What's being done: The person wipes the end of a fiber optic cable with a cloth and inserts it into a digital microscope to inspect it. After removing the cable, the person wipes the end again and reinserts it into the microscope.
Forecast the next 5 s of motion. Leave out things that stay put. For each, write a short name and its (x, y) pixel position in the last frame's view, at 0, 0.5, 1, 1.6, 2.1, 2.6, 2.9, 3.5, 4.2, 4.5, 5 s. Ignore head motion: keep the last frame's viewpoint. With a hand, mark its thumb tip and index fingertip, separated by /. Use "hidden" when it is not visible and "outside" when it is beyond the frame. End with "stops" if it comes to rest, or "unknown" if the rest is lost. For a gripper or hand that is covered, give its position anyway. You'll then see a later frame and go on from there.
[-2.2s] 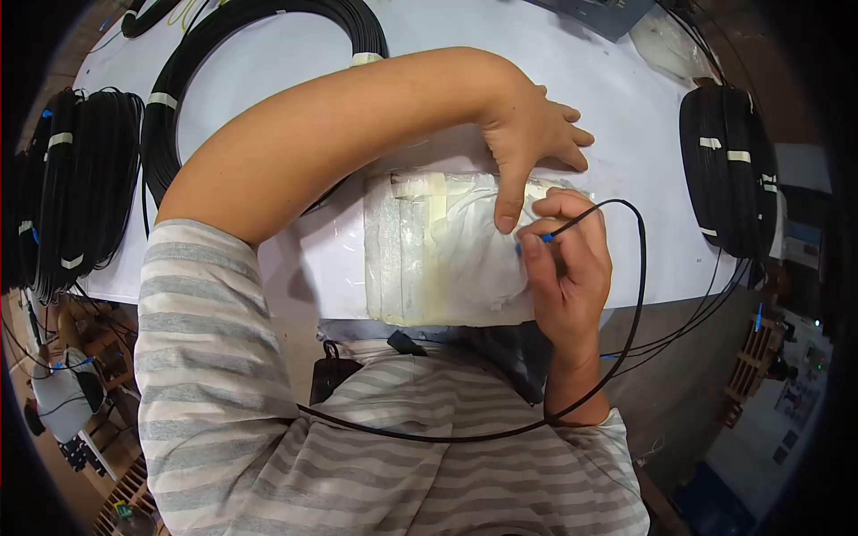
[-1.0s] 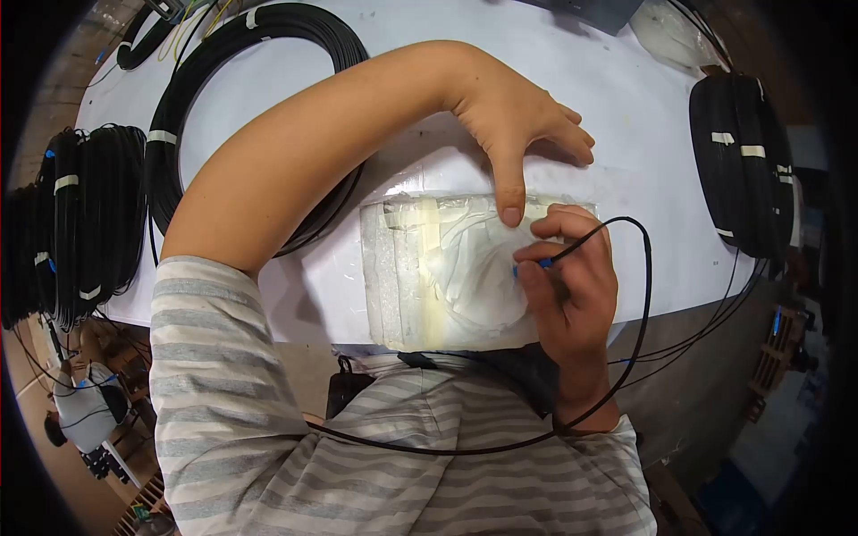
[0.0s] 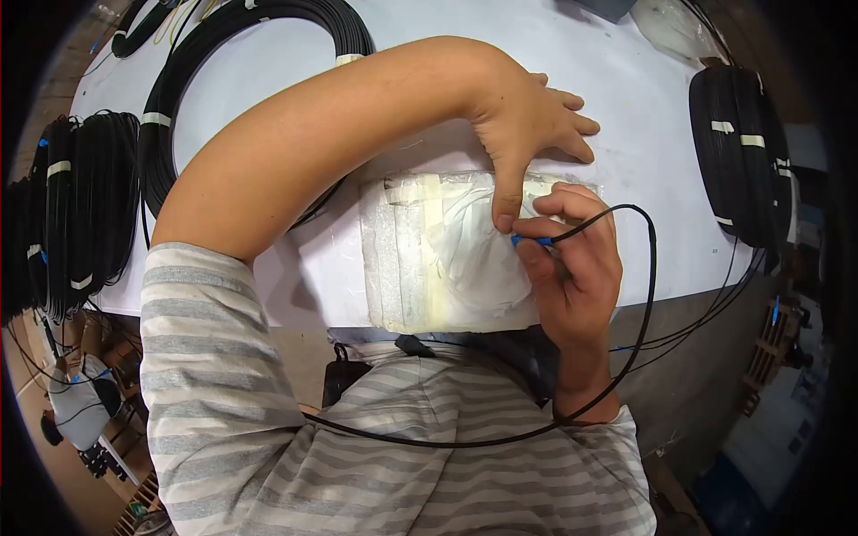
black fiber optic cable end with blue connector: (543, 241) (550, 240) (549, 240) (546, 240) (545, 240) (547, 242) (544, 242) (614, 200) outside outside outside
right hand: (519, 244)/(529, 233) (523, 241)/(532, 233) (524, 241)/(532, 235) (523, 241)/(531, 235) (520, 241)/(530, 234) (521, 244)/(530, 236) (520, 243)/(529, 236) (612, 198)/(599, 178) outside outside (601, 6)/outside

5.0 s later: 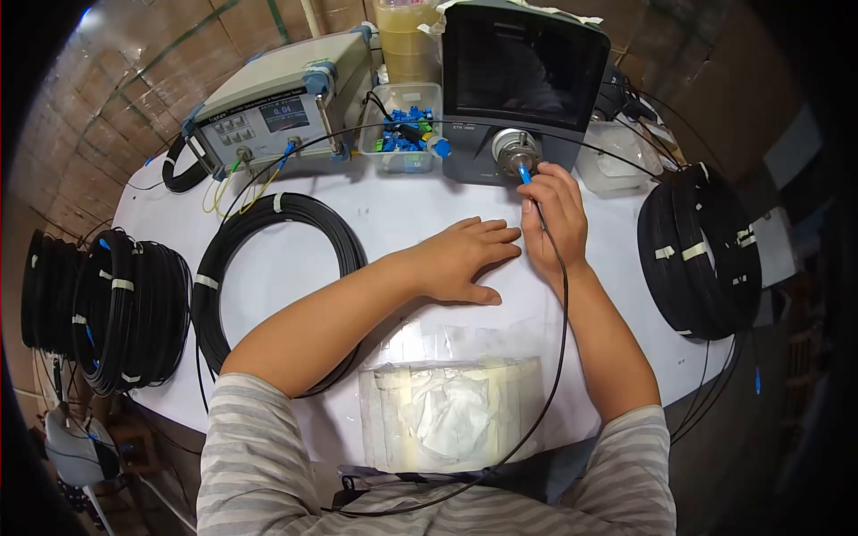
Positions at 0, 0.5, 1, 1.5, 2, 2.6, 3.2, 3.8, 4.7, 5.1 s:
left hand: (492, 302)/(519, 249) (491, 300)/(516, 249) (491, 300)/(513, 254) (501, 230)/(501, 197) (505, 246)/(511, 203) (505, 252)/(513, 207) stops
right hand: (530, 202)/(525, 190) (519, 183)/(518, 168) (519, 185)/(526, 159) (506, 179)/(535, 138) (510, 180)/(532, 140) (509, 179)/(533, 141) (509, 179)/(533, 141) (511, 180)/(534, 141) (521, 184)/(540, 149) (514, 180)/(535, 141)

